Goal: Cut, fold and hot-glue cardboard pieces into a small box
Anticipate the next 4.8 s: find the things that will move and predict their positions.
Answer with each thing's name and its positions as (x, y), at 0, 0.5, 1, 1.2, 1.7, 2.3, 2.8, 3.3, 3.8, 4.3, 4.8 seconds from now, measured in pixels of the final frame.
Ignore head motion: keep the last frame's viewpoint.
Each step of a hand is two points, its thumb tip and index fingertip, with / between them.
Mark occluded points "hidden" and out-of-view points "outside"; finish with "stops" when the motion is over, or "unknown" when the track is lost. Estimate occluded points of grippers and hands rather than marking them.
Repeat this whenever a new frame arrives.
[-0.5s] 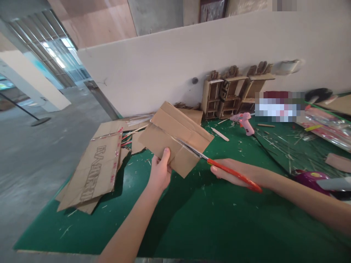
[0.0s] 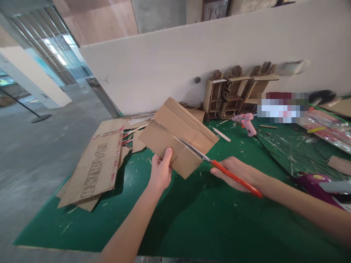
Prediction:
red and yellow scissors: (208, 160) (210, 162) (212, 161) (211, 160) (210, 161) (212, 162) (208, 159) (209, 163) (215, 167) (213, 163) (219, 174)
wide brown cardboard piece: (177, 140) (179, 139) (180, 139) (180, 139) (181, 139) (183, 139) (181, 140) (183, 140) (186, 139) (188, 144) (192, 144)
left hand: (171, 147)/(168, 147) (172, 148)/(168, 148) (174, 149)/(172, 148) (175, 150)/(173, 149) (175, 149)/(171, 149) (178, 153)/(177, 150) (175, 148)/(173, 147) (176, 146)/(174, 145) (181, 148)/(178, 146) (188, 148)/(183, 144) (185, 147)/(181, 145)
right hand: (208, 168)/(227, 178) (208, 172)/(227, 180) (213, 175)/(227, 179) (210, 173)/(225, 178) (210, 171)/(226, 177) (210, 173)/(223, 178) (208, 167)/(224, 175) (208, 173)/(226, 186) (212, 185)/(230, 195) (210, 173)/(223, 179) (214, 180)/(236, 202)

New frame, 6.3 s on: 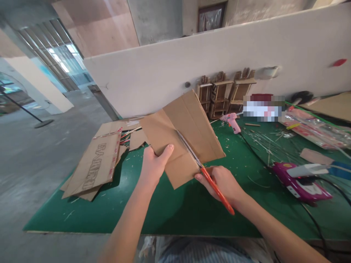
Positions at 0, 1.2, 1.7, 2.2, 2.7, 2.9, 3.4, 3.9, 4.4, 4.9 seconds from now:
red and yellow scissors: (200, 166) (199, 167) (211, 156) (201, 158) (211, 140) (208, 145) stops
wide brown cardboard piece: (177, 141) (168, 148) (160, 152) (159, 157) (160, 155) (161, 156) (174, 159) (163, 160) (166, 164) (169, 158)
narrow brown cardboard piece: hidden (178, 131) (199, 138) (183, 154) (183, 154) (183, 154) (183, 154) (183, 154) (182, 153) (192, 158)
left hand: (173, 144)/(171, 141) (168, 143)/(167, 142) (161, 147)/(157, 144) (161, 148)/(147, 140) (169, 146)/(151, 134) (169, 146)/(152, 135) (179, 151)/(162, 135) (165, 150)/(151, 142) (165, 156)/(160, 149) (186, 165)/(185, 154)
right hand: (193, 174)/(210, 185) (194, 175)/(209, 193) (213, 158)/(215, 178) (213, 160)/(197, 186) (211, 147)/(222, 150) (210, 145)/(215, 144) (184, 155)/(189, 165) (199, 151)/(196, 149) (182, 174)/(180, 159) (195, 159)/(196, 150)

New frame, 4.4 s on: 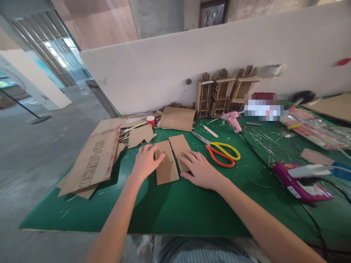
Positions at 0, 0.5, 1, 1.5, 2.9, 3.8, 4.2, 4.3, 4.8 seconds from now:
red and yellow scissors: (208, 143) (208, 143) (208, 142) (216, 136) (217, 135) (217, 145) (204, 149) (203, 147) (201, 147)
wide brown cardboard piece: (166, 162) (169, 156) (175, 159) stops
narrow brown cardboard piece: (182, 152) (192, 157) (192, 157) (192, 157) (196, 136) (164, 131) (159, 129) stops
left hand: (164, 155)/(159, 148) (186, 164)/(185, 152) (187, 150)/(184, 144) (185, 150)/(185, 143) (191, 134)/(188, 134) (169, 136)/(165, 134) (164, 134)/(161, 132) stops
right hand: (182, 173)/(180, 157) (195, 157)/(196, 148) (214, 151)/(217, 146) (224, 145)/(226, 140) (212, 147)/(205, 143) (216, 157)/(224, 161) (208, 160)/(218, 165) (207, 159)/(216, 164) (205, 159)/(215, 165)

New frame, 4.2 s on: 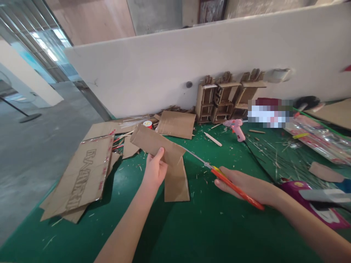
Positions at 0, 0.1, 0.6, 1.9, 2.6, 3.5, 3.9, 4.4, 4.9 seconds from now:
red and yellow scissors: (209, 167) (207, 165) (206, 165) (205, 163) (215, 147) (215, 153) stops
wide brown cardboard piece: (177, 180) (177, 180) (177, 180) (177, 180) (177, 180) (177, 180) (190, 184) (192, 177) (194, 172)
narrow brown cardboard piece: (157, 145) (159, 145) (160, 146) (166, 149) (170, 152) (198, 170) (200, 168) (208, 168) (198, 157)
left hand: (163, 148)/(159, 145) (164, 148)/(160, 145) (165, 149)/(160, 146) (170, 151)/(165, 148) (170, 155)/(169, 146) (187, 177)/(191, 162) (182, 177)/(179, 171) (192, 181)/(185, 166) (195, 177)/(182, 162)
right hand: (214, 181)/(224, 185) (213, 181)/(222, 184) (210, 181)/(220, 185) (204, 174)/(219, 183) (213, 155)/(210, 161) (191, 166)/(190, 148) (199, 164)/(190, 152) (203, 163)/(194, 160) (198, 157)/(189, 156)

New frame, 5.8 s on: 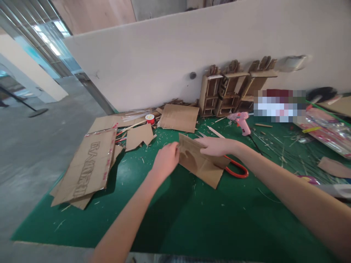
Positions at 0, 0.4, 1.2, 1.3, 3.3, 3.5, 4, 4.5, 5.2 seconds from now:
narrow brown cardboard piece: (202, 153) (200, 151) (188, 145) (186, 143) hidden (179, 138) stops
pink hot glue gun: (240, 120) (240, 120) (240, 120) (240, 120) (225, 151) (202, 160) (197, 172) stops
left hand: (180, 150)/(181, 146) (180, 144)/(182, 142) (168, 145)/(168, 144) (166, 146)/(166, 145) unknown
right hand: (202, 152)/(195, 151) (201, 152)/(197, 151) (219, 157)/(218, 137) (218, 160)/(218, 141) (213, 158)/(208, 154) (198, 166)/(200, 166) (192, 176)/(199, 178) (191, 177)/(199, 179) (192, 175)/(199, 177)

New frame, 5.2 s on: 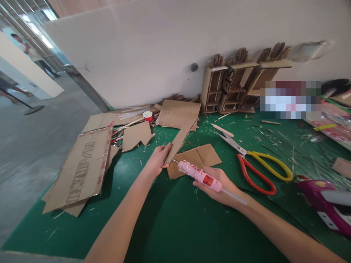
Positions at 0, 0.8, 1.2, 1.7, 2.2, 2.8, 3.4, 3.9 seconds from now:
pink hot glue gun: (200, 176) (202, 172) (204, 171) (204, 172) (204, 172) (207, 168) (210, 164) (212, 162)
right hand: (194, 180)/(202, 182) (195, 177)/(204, 181) (196, 175)/(205, 179) (197, 176)/(204, 180) (196, 176)/(204, 180) (199, 172)/(206, 175) (202, 169)/(209, 173) (203, 167)/(208, 170)

